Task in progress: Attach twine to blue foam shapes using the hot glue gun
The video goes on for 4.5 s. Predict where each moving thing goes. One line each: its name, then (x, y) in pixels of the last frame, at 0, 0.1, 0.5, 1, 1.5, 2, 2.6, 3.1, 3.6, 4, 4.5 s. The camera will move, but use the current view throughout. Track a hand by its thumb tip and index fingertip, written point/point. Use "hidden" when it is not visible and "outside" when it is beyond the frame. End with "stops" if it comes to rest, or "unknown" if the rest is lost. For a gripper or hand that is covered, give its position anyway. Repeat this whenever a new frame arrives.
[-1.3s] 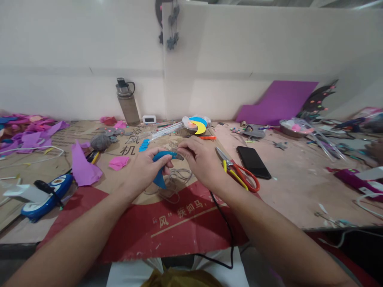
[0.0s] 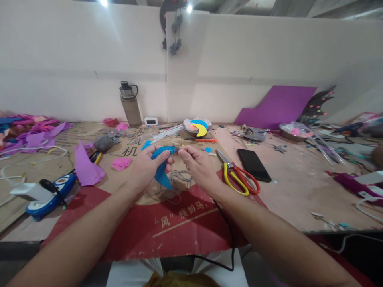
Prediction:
blue foam crescent: (160, 163) (159, 164) (158, 162) (162, 159) (163, 160) (160, 162) (162, 160) (163, 162) (171, 177) (164, 161) (163, 159)
gray twine strand: (179, 177) (179, 177) (172, 186) (176, 182) (179, 177) (173, 182) (176, 181) (177, 180) (181, 179) (179, 178) (177, 181)
left hand: (172, 152)/(167, 153) (171, 150)/(167, 152) (169, 148)/(165, 152) (175, 155)/(170, 162) (174, 160)/(171, 159) (171, 151)/(166, 155) (175, 156)/(170, 162) (176, 161)/(173, 162) (171, 175)/(175, 178) (172, 160)/(169, 161) (175, 157)/(168, 161)
right hand: (179, 150)/(177, 159) (179, 150)/(176, 159) (175, 161)/(169, 166) (183, 151)/(181, 154) (181, 150)/(182, 155) (175, 160)/(171, 167) (183, 155)/(180, 158) (182, 155)/(186, 159) (179, 171)/(182, 171) (178, 158)/(181, 159) (179, 154)/(181, 160)

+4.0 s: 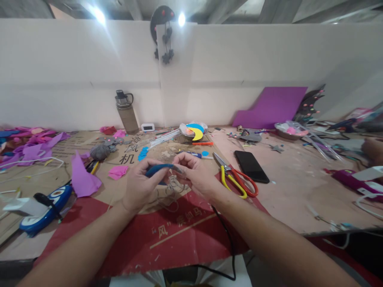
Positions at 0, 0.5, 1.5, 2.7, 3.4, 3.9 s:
right hand: (172, 166)/(176, 166) (173, 161)/(176, 167) (176, 166)/(173, 168) (174, 161)/(179, 166) (173, 175)/(169, 176) (178, 161)/(177, 166)

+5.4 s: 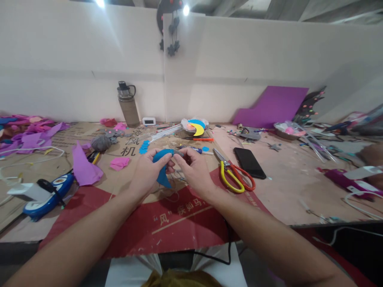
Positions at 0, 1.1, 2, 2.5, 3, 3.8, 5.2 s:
left hand: (172, 154)/(168, 156) (173, 159)/(170, 158) (170, 156)/(166, 159) (176, 161)/(174, 159) (176, 160)/(173, 159) (173, 157)/(169, 163) (171, 156)/(167, 161)
right hand: (174, 156)/(176, 160) (178, 154)/(182, 162) (177, 162)/(173, 163) (182, 151)/(183, 154) (178, 155)/(181, 157) (180, 156)/(175, 158) (174, 165)/(169, 166)

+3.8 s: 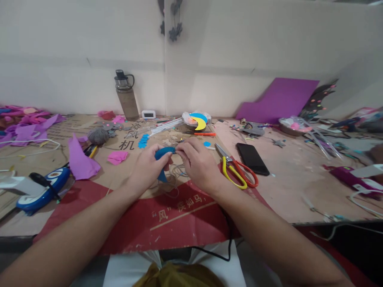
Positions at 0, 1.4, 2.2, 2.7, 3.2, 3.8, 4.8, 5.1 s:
gray twine strand: (176, 172) (172, 181) (181, 171) (171, 182) (174, 178) (176, 178) (177, 176) (180, 177)
left hand: (172, 151)/(168, 157) (170, 150)/(166, 156) (179, 158)/(176, 160) (172, 151)/(168, 154) (173, 154)/(170, 159) (175, 154)/(171, 156) (178, 157)/(175, 159) (179, 161)/(173, 160)
right hand: (180, 151)/(175, 152) (174, 160)/(168, 161) (179, 149)/(180, 152) (174, 158)/(169, 161) (178, 152)/(176, 153) (175, 154)/(176, 158) (180, 147)/(179, 152) (178, 151)/(180, 153)

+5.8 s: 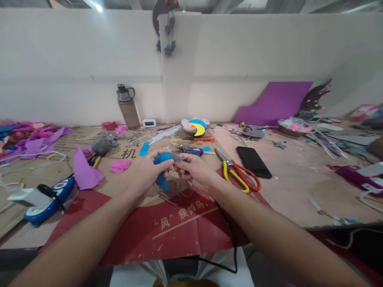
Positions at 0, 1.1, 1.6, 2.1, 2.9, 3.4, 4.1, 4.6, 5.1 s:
blue foam crescent: (162, 162) (158, 162) (160, 166) (159, 169) (150, 160) (102, 142) (147, 157) (153, 161) (151, 155)
gray twine strand: (180, 186) (178, 174) (179, 175) (179, 175) (163, 189) (161, 192) (160, 186) (169, 188) (167, 185)
left hand: (174, 160)/(169, 156) (171, 157)/(167, 162) (174, 159)/(168, 164) (173, 157)/(167, 161) (157, 146)/(153, 148) (92, 125)/(91, 127) (155, 147)/(153, 145) (161, 154)/(160, 149) (161, 155)/(159, 150)
right hand: (173, 163)/(179, 165) (189, 143)/(178, 152) (191, 142)/(181, 154) (191, 142)/(180, 158) (174, 159)/(171, 165) (194, 143)/(193, 147) (165, 144)/(165, 141) (158, 154)/(163, 148) (166, 151)/(167, 156)

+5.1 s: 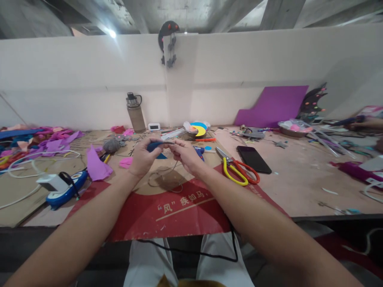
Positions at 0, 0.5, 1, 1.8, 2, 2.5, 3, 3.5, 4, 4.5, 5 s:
blue foam crescent: (155, 147) (155, 150) (158, 133) (166, 136) (167, 136) (161, 138) (155, 140) (153, 137) (154, 137) (157, 138) (144, 136)
left hand: (164, 147)/(163, 143) (163, 149)/(161, 144) (160, 142)/(163, 141) (159, 140)/(158, 143) (159, 148)/(160, 144) (163, 142)/(164, 147) (172, 153)/(168, 151) (169, 151)/(165, 149) (165, 144)/(163, 145) (168, 146)/(166, 147) (156, 139)/(154, 141)
right hand: (169, 143)/(169, 148) (169, 146)/(172, 150) (173, 142)/(177, 148) (178, 144)/(180, 149) (178, 144)/(180, 149) (174, 146)/(178, 151) (171, 150)/(175, 154) (170, 147)/(173, 152) (172, 145)/(172, 144) (175, 142)/(174, 147) (171, 152)/(169, 154)

